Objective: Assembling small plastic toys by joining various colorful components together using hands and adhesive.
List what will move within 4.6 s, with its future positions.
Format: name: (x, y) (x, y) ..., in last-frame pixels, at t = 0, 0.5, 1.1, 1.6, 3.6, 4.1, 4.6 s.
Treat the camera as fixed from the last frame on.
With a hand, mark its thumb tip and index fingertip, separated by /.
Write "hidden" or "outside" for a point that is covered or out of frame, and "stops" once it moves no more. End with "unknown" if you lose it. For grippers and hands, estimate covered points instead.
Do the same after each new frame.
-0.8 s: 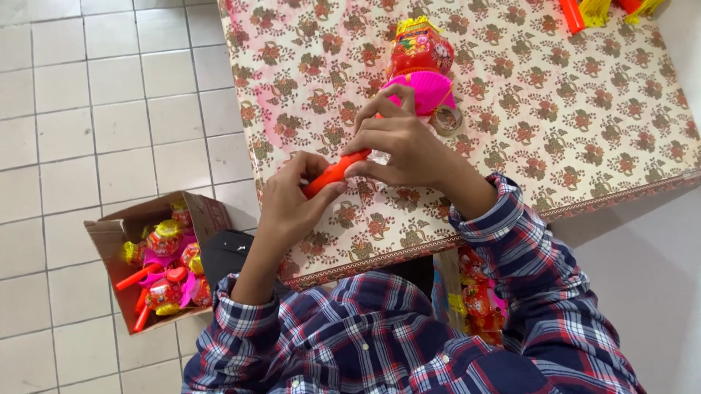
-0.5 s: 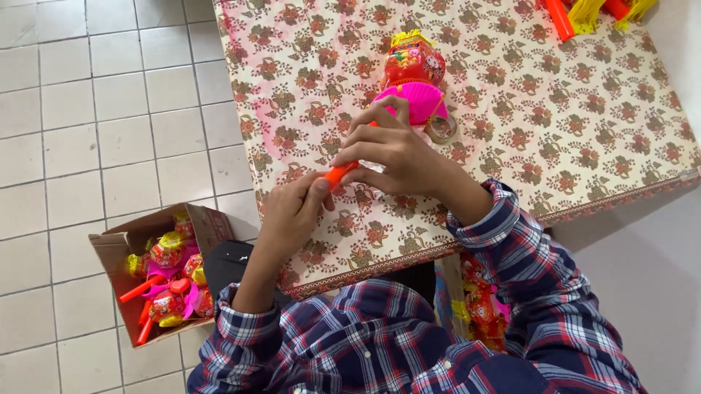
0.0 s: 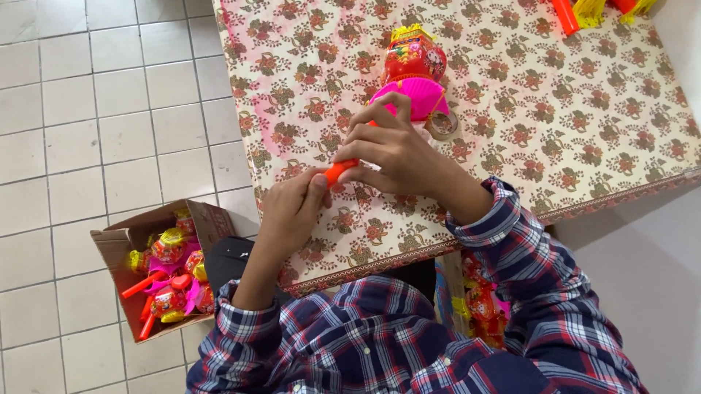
orange plastic lantern handle: (333, 175) (323, 180) (334, 171) (320, 144) (353, 79) (344, 85) (348, 103)
red toy lantern with pink top and yellow base: (414, 69) (414, 69) (414, 69) (410, 76) (444, 73) (441, 66) (437, 58)
left hand: (322, 174)/(335, 178) (335, 185)/(314, 170) (338, 182)/(329, 163) (314, 151)/(338, 125) (347, 76)/(373, 75) (357, 88)/(352, 82) (351, 113)/(353, 87)
right hand: (334, 180)/(339, 159) (329, 176)/(346, 162) (333, 184)/(352, 149) (409, 104)/(405, 48) (480, 57)/(460, 31) unknown

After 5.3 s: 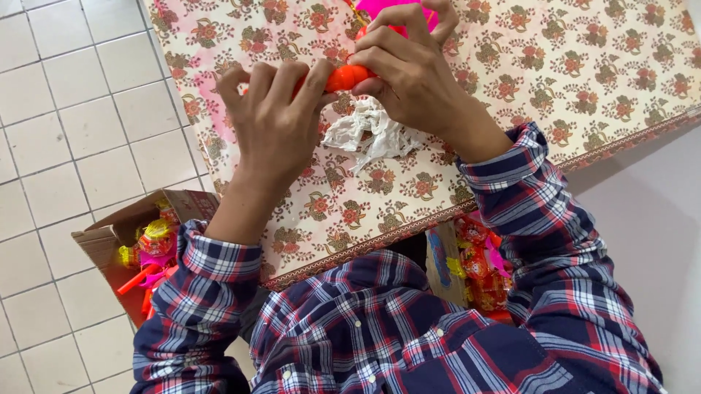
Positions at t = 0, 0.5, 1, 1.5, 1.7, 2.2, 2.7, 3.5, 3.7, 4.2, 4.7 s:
orange plastic lantern handle: (318, 81) (326, 89) (317, 85) (316, 87) (316, 97) (314, 97) (311, 91) (315, 91) (316, 94) (315, 103) (308, 122)
left hand: (337, 76)/(326, 62) (333, 88)/(323, 86) (338, 96)/(315, 78) (328, 90)/(307, 83) (342, 106)/(311, 80) (343, 110)/(314, 82) (333, 95)/(314, 84) (331, 94)/(316, 82) (332, 97)/(318, 82) (345, 115)/(319, 89) (307, 94)/(331, 97)
right hand: (347, 91)/(354, 63) (349, 91)/(351, 58) (332, 88)/(342, 63) (330, 89)/(338, 68) (332, 89)/(337, 70) (332, 88)/(336, 68) (333, 90)/(338, 67) (333, 90)/(337, 70) (334, 92)/(336, 69) (332, 91)/(332, 77) (336, 86)/(337, 84)

